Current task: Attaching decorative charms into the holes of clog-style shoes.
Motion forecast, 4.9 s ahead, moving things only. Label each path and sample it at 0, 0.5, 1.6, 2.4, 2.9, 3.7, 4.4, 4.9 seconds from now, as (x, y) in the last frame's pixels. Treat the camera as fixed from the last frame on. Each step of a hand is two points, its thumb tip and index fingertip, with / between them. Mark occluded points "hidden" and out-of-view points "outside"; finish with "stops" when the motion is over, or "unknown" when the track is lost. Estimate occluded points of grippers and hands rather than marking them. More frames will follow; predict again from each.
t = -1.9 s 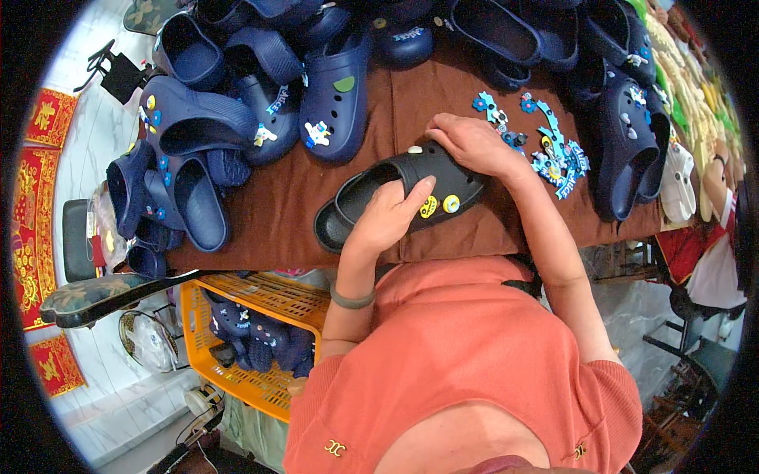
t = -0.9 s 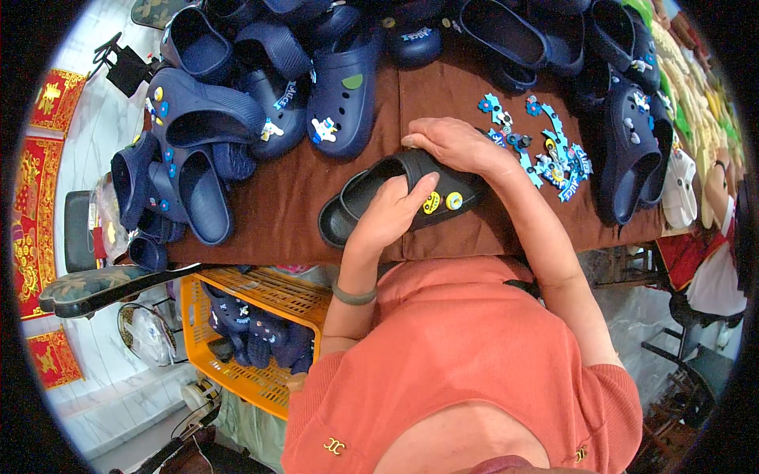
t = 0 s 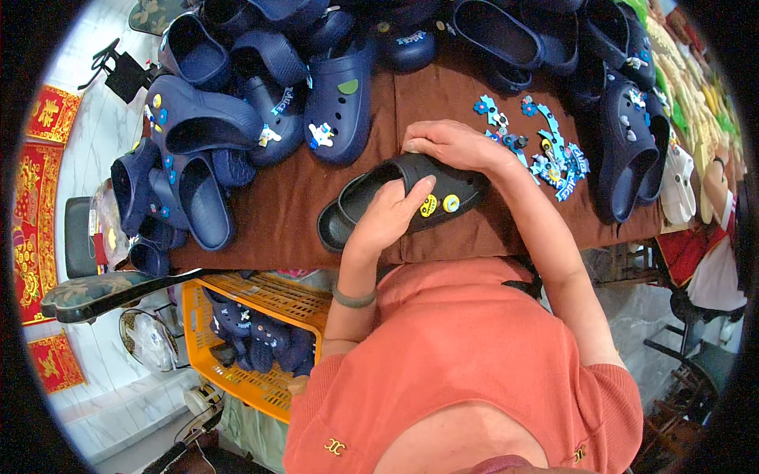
black clog: (406, 198) (405, 194) (407, 187) (406, 188) (406, 183) stops
yellow oval charm with black lettering: (427, 206) (427, 205) (425, 206) (425, 207) (431, 192) (435, 193) (426, 186) (428, 197)
round yellow-rimmed charm: (451, 203) (450, 202) (448, 205) (448, 204) (454, 187) (482, 161) hidden hidden
left hand: (428, 178)/(431, 187) (430, 180)/(432, 187) (424, 179)/(428, 186) (422, 176)/(423, 188) (426, 163)/(432, 164) (428, 160)/(425, 171) (419, 164)/(426, 160) (421, 165)/(424, 160)
right hand: (407, 145)/(407, 148) (405, 148)/(407, 147) (411, 150)/(417, 135) (483, 138)/(484, 133) (449, 207)/(438, 148) (471, 159)/(467, 152) (420, 198)/(438, 181) (426, 205)/(442, 192)

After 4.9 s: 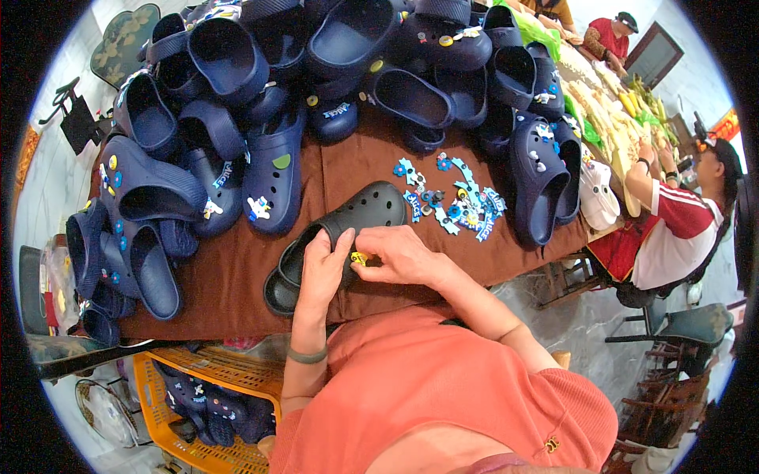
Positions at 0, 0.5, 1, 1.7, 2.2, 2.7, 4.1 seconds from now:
yellow oval charm with black lettering: (358, 258) (358, 265) (365, 253) (369, 267) (373, 264) hidden (423, 218)
round yellow-rimmed charm: hidden hidden (382, 247) (393, 258) (400, 265) hidden (438, 212)
left hand: (349, 230)/(352, 225) (348, 228)/(350, 229) (354, 224)/(354, 231) (354, 228)/(356, 234) (348, 230)/(355, 237) (360, 247)/(361, 231) (347, 257)/(348, 248)
right hand: (357, 265)/(370, 252) (358, 269)/(375, 262) (358, 262)/(365, 241) (373, 267)/(373, 263) (370, 266)/(381, 261) (419, 210)/(429, 205) (466, 182)/(467, 173)

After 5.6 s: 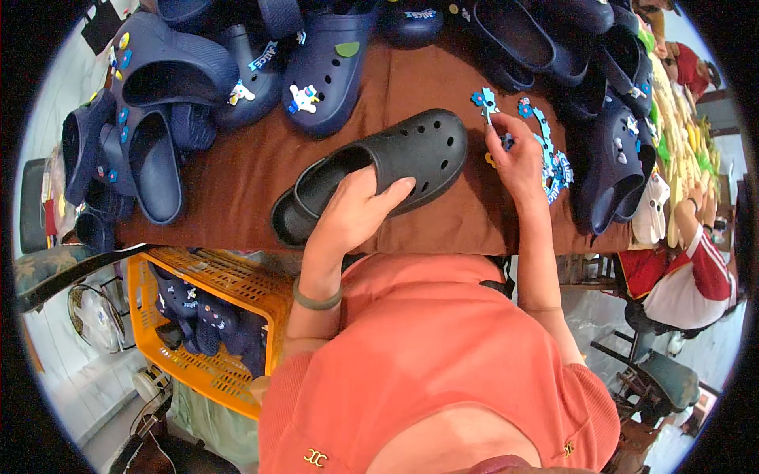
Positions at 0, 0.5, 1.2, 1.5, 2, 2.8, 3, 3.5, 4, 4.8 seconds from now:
yellow oval charm with black lettering: (490, 158) (490, 158) (490, 158) (490, 158) (490, 158) (457, 173) (436, 176) (426, 185) (421, 182) (422, 159)
blue Alice banner charm: (491, 122) (439, 133) (443, 134) (445, 134) (451, 139) (451, 140) (450, 140) (449, 140) (448, 138) (436, 110)
left hand: (409, 183)/(411, 165) (407, 183)/(410, 164) (402, 179)/(401, 166) (402, 183)/(405, 167) (405, 181)/(406, 165) (409, 171)/(404, 172) (404, 167)/(393, 185) (404, 163)/(392, 184) (401, 169)/(399, 173) (391, 140)/(392, 158)
right hand: (490, 129)/(492, 119) (443, 156)/(450, 137) (440, 165)/(447, 139) (438, 163)/(448, 140) (545, 156)/(546, 153) (455, 184)/(464, 169) (435, 185)/(442, 173) (442, 219)/(430, 185) (441, 220)/(425, 183) (435, 208)/(436, 195)

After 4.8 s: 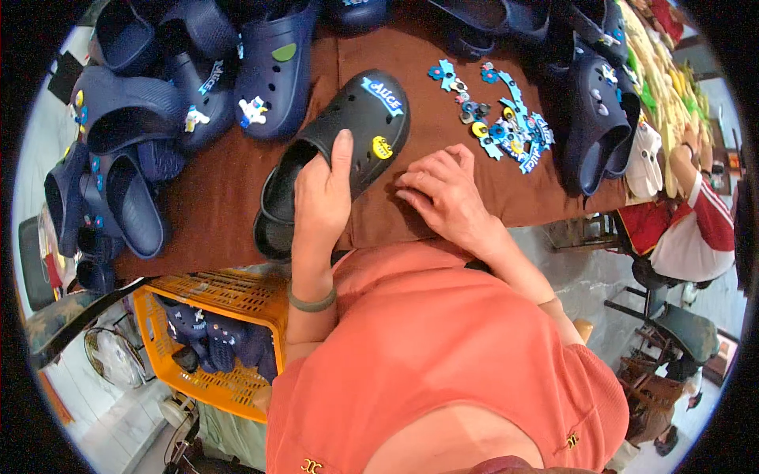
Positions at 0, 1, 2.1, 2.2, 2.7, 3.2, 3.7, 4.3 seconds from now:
black clog: (336, 158) (328, 161) (325, 163) (324, 165) (332, 157) (353, 188) stops
yellow oval charm with black lettering: (382, 147) (384, 147) (380, 145) (379, 147) (380, 144) (401, 210) stops
small white charm: hidden hidden (370, 162) (368, 163) (369, 194) (371, 222) (376, 226) (377, 219)
blue Alice banner charm: (383, 95) (385, 94) (381, 97) (381, 98) (385, 95) (430, 161) stops
left hand: (344, 134)/(352, 152) (325, 132)/(348, 145) (331, 130)/(352, 162) (331, 131)/(351, 161) (357, 141)/(349, 153) (360, 187)/(355, 201) (369, 183)/(368, 192) (371, 189)/(364, 187)
right hand: (406, 195)/(404, 181) (475, 122)/(472, 108) (388, 178)/(372, 162) (391, 185)/(369, 167) (388, 199)/(361, 171) (501, 138)/(503, 129) (506, 124)/(509, 114) (475, 129)/(475, 115)

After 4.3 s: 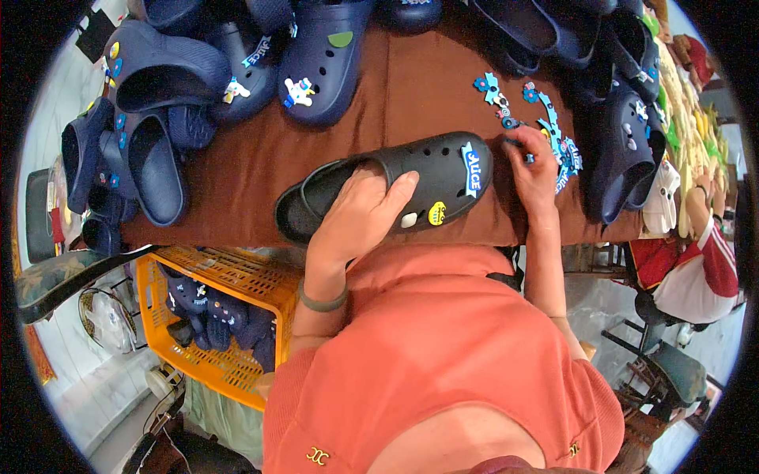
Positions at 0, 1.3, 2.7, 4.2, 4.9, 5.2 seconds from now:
black clog: (387, 187) (385, 193) (383, 190) (400, 177) (396, 181) (392, 184)
blue flower charm: (529, 158) (468, 141) (439, 152) (450, 153) (458, 152) (457, 155)
small pale charm with black stud: hidden hidden hidden hidden (529, 131) (483, 137)
left hand: (408, 189)/(399, 186) (413, 177)/(403, 192) (414, 176)/(406, 179) (408, 181)/(409, 175) (421, 179)/(413, 182) (419, 189)/(420, 181)
right hand: (508, 145)/(511, 132) (468, 150)/(469, 135) (462, 172)/(446, 154) (547, 136)/(551, 133) (526, 128)/(533, 120) (481, 144)/(481, 128)

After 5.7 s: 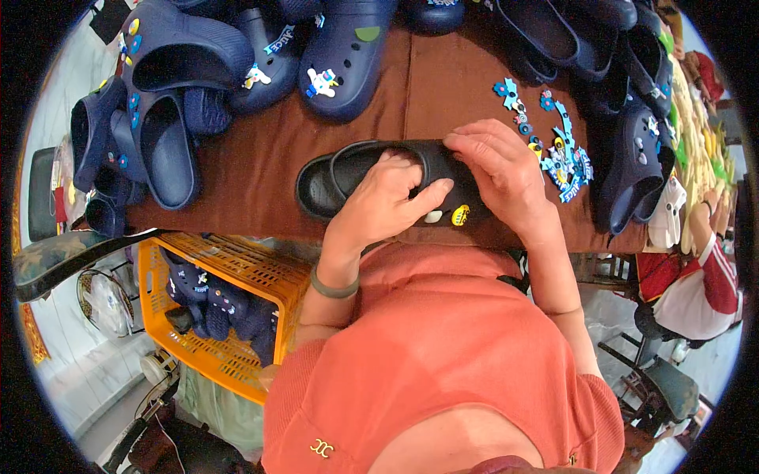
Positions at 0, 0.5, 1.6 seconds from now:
black clog: (409, 185) (409, 182) (469, 168)
yellow oval charm with black lettering: (460, 214) (461, 214) (512, 192)
small white charm: (433, 217) (434, 213) (483, 195)
small pale charm with black stud: (477, 142) (439, 146) (491, 123)
left hand: (437, 188)/(433, 184) (439, 182)/(430, 181) (443, 149)/(428, 129)
right hand: (467, 160)/(456, 146) (465, 170)/(446, 145) (527, 153)/(530, 145)

